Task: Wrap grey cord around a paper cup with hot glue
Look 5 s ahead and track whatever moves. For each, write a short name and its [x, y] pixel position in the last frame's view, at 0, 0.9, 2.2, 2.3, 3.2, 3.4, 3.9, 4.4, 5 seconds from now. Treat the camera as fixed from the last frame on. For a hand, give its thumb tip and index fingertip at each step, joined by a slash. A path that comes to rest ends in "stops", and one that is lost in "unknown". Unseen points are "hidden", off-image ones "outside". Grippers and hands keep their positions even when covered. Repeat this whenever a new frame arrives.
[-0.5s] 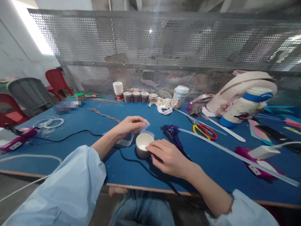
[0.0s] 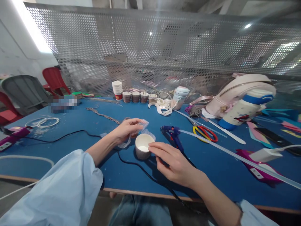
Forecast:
blue hot glue gun: [172, 133] [171, 132] [166, 143] [166, 145] [163, 147] [164, 147] [163, 147] [163, 149] [162, 150]
left hand: [145, 127]/[146, 124] [142, 135]/[146, 124] [143, 138]/[147, 121] [143, 138]/[147, 121] [143, 138]/[147, 123] [143, 139]/[147, 123] [141, 139]/[147, 123] stops
right hand: [159, 158]/[147, 150] [166, 137]/[168, 137] [162, 150]/[163, 153] [161, 152]/[165, 154] [160, 153]/[164, 157] [161, 153]/[165, 156] [159, 153]/[163, 156] [159, 154]/[163, 157] [159, 155]/[162, 158]

